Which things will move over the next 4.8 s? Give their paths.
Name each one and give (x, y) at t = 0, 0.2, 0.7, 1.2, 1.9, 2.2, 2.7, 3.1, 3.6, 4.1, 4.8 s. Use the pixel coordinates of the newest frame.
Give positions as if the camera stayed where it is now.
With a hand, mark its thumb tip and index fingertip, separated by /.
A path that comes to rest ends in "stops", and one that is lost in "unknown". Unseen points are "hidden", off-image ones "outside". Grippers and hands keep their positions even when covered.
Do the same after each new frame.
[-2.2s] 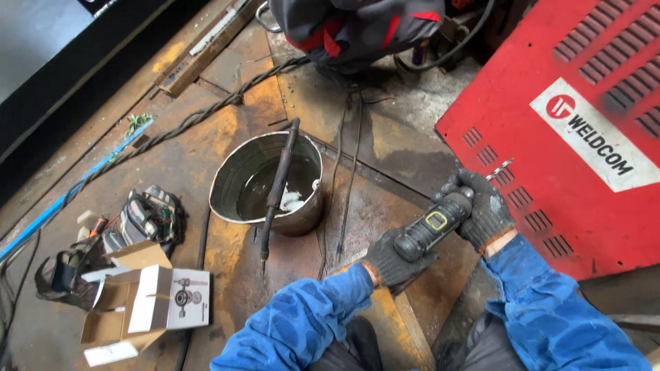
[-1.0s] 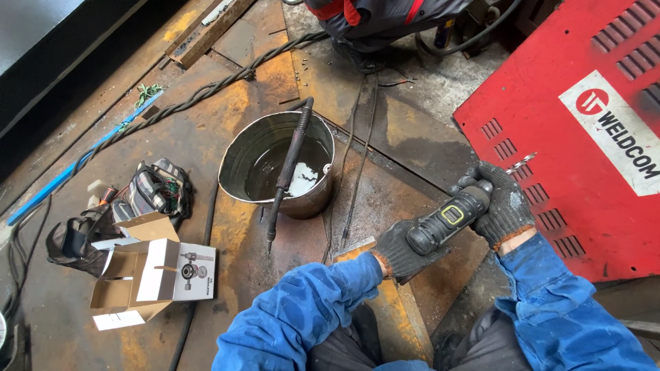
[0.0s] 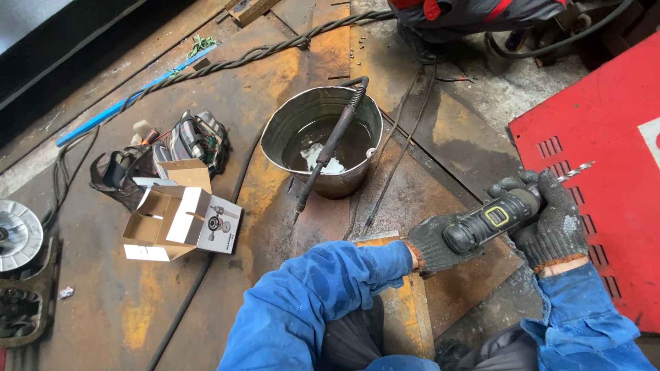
black cordless drill with bit: (497, 215) (496, 213) (490, 215) (472, 218) stops
left hand: (482, 255)/(480, 222) (482, 254)/(480, 222) (476, 258)/(478, 227) (466, 263)/(459, 246) (470, 262)/(463, 243) (469, 258)/(465, 231) (467, 259)/(467, 230) (466, 259)/(466, 230) (467, 260)/(465, 229) (467, 260)/(466, 226) (466, 260)/(462, 230)
right hand: (547, 172)/(526, 176) (547, 170)/(525, 176) (538, 176)/(522, 183) (521, 180)/(515, 183) (520, 181)/(515, 187) (520, 179)/(515, 185) stops

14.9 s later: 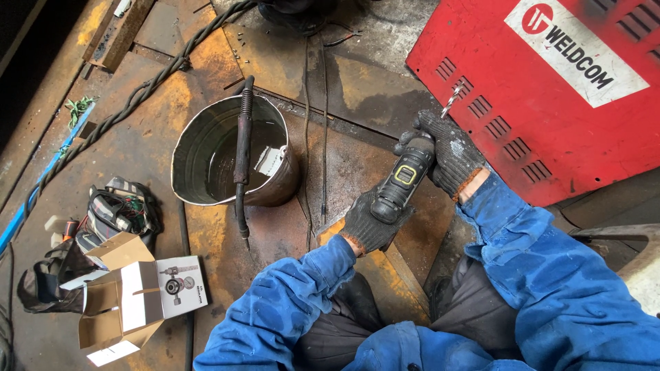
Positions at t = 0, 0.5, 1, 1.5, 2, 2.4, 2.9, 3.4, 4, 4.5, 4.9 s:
black cordless drill with bit: (405, 174) (406, 175) (407, 175) (392, 176) (378, 177) (378, 178) (381, 176) stops
left hand: (412, 212)/(400, 182) (413, 212)/(400, 180) (413, 213)/(400, 180) (407, 211)/(393, 195) (399, 212)/(388, 202) (398, 212)/(386, 202) (400, 211)/(389, 201) (399, 210)/(388, 197) (399, 210)/(386, 199) (399, 210)/(384, 198) (400, 211)/(386, 194)
right hand: (422, 117)/(419, 124) (421, 116)/(418, 124) (422, 117)/(419, 123) (412, 119)/(405, 127) (396, 120)/(390, 127) (398, 123)/(389, 126) (399, 120)/(393, 125) stops

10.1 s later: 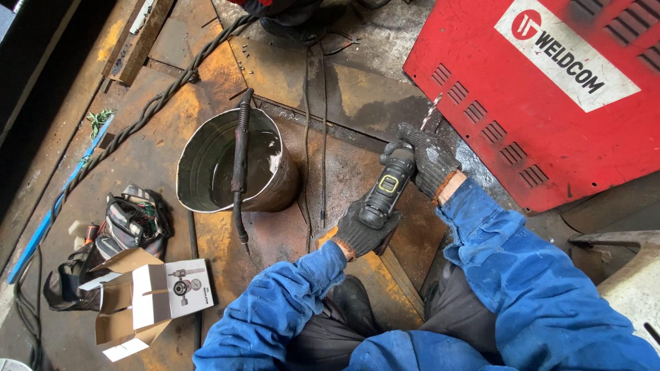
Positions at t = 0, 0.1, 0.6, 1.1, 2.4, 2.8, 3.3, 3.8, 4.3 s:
black cordless drill with bit: (389, 183) (389, 183) (389, 183) (388, 183) (392, 189) (395, 189) (394, 192) (398, 197) (403, 198)
left hand: (401, 218)/(388, 189) (400, 218)/(388, 192) (401, 218)/(387, 190) (401, 218)/(388, 188) (412, 227)/(398, 222) (413, 228)/(400, 220) (415, 229)/(403, 226) (416, 231)/(403, 222) (418, 233)/(403, 214)

